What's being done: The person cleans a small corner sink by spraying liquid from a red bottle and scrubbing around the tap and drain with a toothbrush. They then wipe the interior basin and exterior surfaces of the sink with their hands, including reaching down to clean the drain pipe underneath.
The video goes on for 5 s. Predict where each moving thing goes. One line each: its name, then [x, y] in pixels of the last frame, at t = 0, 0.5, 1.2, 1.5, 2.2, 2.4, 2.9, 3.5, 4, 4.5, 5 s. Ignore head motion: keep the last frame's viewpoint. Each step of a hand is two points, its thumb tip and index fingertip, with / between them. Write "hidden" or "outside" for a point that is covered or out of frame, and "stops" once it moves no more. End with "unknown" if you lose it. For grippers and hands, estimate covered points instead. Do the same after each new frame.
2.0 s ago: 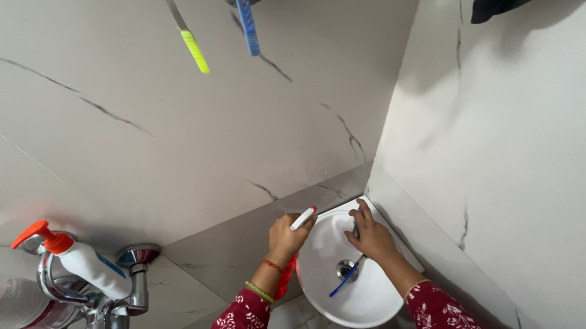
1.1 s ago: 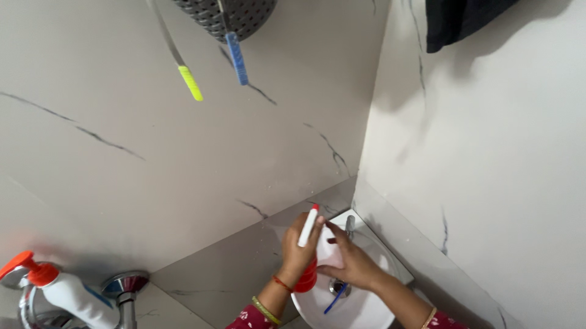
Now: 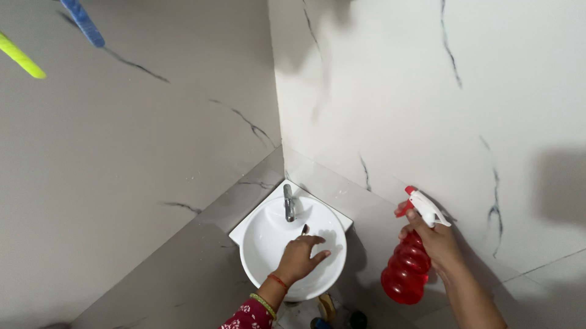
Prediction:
red spray bottle with white trigger head: [412, 251] [410, 260] [419, 266] [418, 268] [416, 267] [416, 270] [414, 275] [413, 278] [416, 285] [419, 278] [425, 284]
left hand: [329, 253]/[322, 243] [322, 260]/[313, 252] [305, 262]/[298, 265] stops
right hand: [408, 209]/[402, 206] [399, 226]/[396, 225] [401, 235]/[400, 232] [397, 238]/[398, 236] [395, 238]/[398, 230] [391, 242]/[395, 233] [387, 245]/[393, 239] [386, 249]/[391, 242] [381, 255]/[391, 255] [394, 249]/[400, 244] [396, 251]/[400, 246]

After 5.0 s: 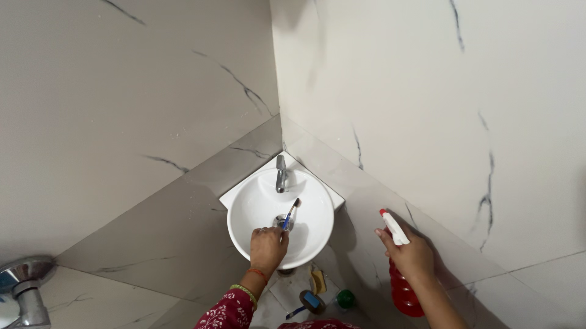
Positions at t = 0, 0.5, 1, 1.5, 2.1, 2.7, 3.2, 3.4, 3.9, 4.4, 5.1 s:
red spray bottle with white trigger head: [403, 269] [395, 258] [392, 253] [387, 246] [398, 256] [390, 259] [386, 259] [389, 265] [385, 269] [377, 257] [370, 231]
right hand: [377, 232]/[385, 228] [387, 224]/[388, 229] [383, 214]/[384, 214] [387, 206]/[382, 210] [391, 208]/[388, 206] [378, 217]/[377, 217] [368, 220]/[371, 224] [365, 226]/[369, 229] [360, 227]/[363, 233] [359, 221]/[362, 221] [366, 187]/[365, 197]

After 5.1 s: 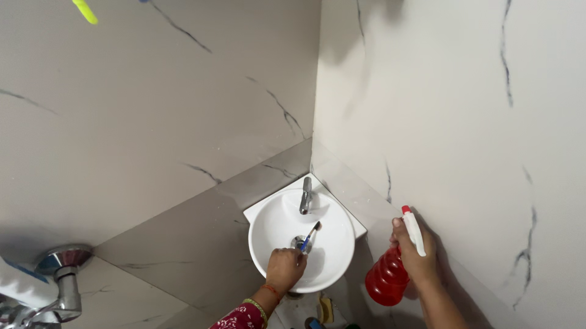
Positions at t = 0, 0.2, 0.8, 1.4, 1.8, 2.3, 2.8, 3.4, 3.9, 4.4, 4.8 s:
red spray bottle with white trigger head: [395, 261] [392, 258] [395, 259] [389, 275] [390, 279] [381, 281] [375, 267] [364, 239] [366, 239] [366, 242] [370, 252]
left hand: [305, 256]/[299, 263] [305, 259]/[298, 264] [307, 214]/[305, 194] [311, 217]/[311, 184] [312, 220]/[307, 180] [309, 225]/[307, 182] stops
right hand: [395, 218]/[391, 227] [390, 215]/[386, 220] [390, 208]/[394, 203] [373, 227]/[375, 229] [373, 233]/[380, 230] [361, 234]/[364, 240] [358, 218]/[366, 229] [352, 193]/[358, 192] [351, 190]/[357, 192] [350, 194]/[358, 188] [349, 202]/[355, 207]

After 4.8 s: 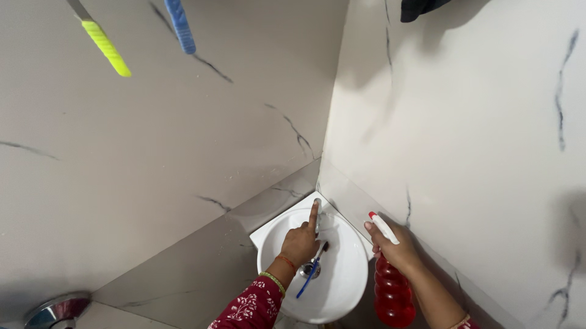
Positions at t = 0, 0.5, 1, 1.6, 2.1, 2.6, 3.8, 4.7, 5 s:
red spray bottle with white trigger head: [391, 275] [388, 278] [391, 282] [396, 286] [395, 284] [389, 261] [375, 247] [372, 255] [374, 256]
left hand: [317, 243]/[312, 201] [317, 244]/[312, 202] [319, 244]/[313, 202] [293, 255]/[292, 230] [286, 266]/[287, 263] [285, 263]/[285, 264] stops
right hand: [367, 224]/[369, 226] [367, 230]/[372, 223] [362, 236]/[367, 241] [366, 241]/[371, 250] [365, 240]/[368, 236] [374, 216]/[375, 220] [351, 201]/[356, 207] [335, 208]/[342, 218] [340, 207]/[345, 216]

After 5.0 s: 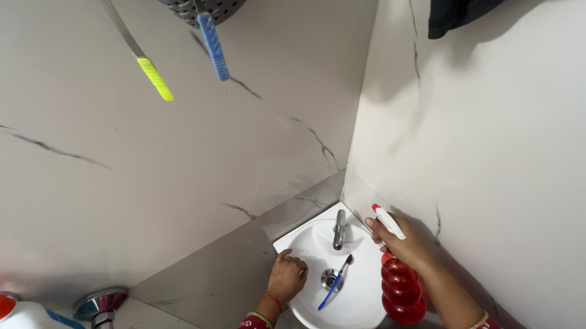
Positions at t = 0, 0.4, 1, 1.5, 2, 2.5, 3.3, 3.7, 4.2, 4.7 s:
red spray bottle with white trigger head: [399, 270] [402, 275] [406, 276] [404, 273] [408, 277] [396, 278] [410, 289] [408, 293] [403, 296] [399, 292]
left hand: [305, 271]/[304, 274] [305, 272]/[304, 275] [306, 272]/[306, 275] [306, 272]/[305, 274] [305, 273]/[305, 275] [304, 273]/[304, 276] [305, 273]/[304, 275] [305, 275]/[305, 277] [332, 243]/[322, 224] [358, 220]/[352, 223]
right hand: [366, 217]/[370, 226] [366, 221]/[377, 240] [369, 221]/[379, 237] [375, 220]/[378, 217] [369, 226]/[378, 239] [356, 235]/[364, 241] [366, 244]/[378, 256] [364, 246]/[373, 257] [359, 253]/[372, 266] [357, 255]/[369, 262]

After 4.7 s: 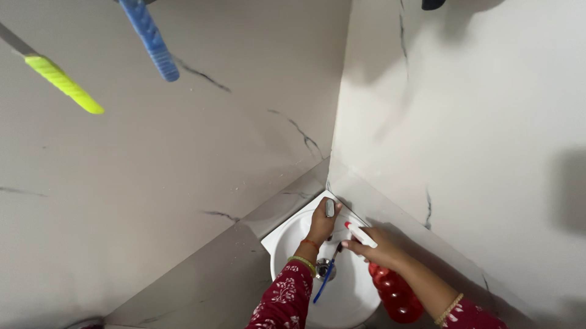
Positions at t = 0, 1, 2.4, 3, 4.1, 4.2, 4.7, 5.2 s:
red spray bottle with white trigger head: [385, 275] [377, 258] [378, 264] [379, 277] [381, 284] [379, 283] [383, 274] [383, 275]
left hand: [341, 205]/[335, 208] [332, 213]/[335, 204] [330, 232]/[321, 216] [331, 217]/[336, 227] [310, 223]/[324, 230] [304, 223]/[319, 230] [312, 210]/[322, 217] [321, 199]/[327, 206]
right hand: [342, 243]/[354, 248] [338, 230]/[349, 234] [335, 236]/[342, 237] [335, 247]/[338, 247] [336, 259]/[346, 257] [335, 258]/[344, 254] [342, 240]/[349, 243] [341, 239]/[352, 246]

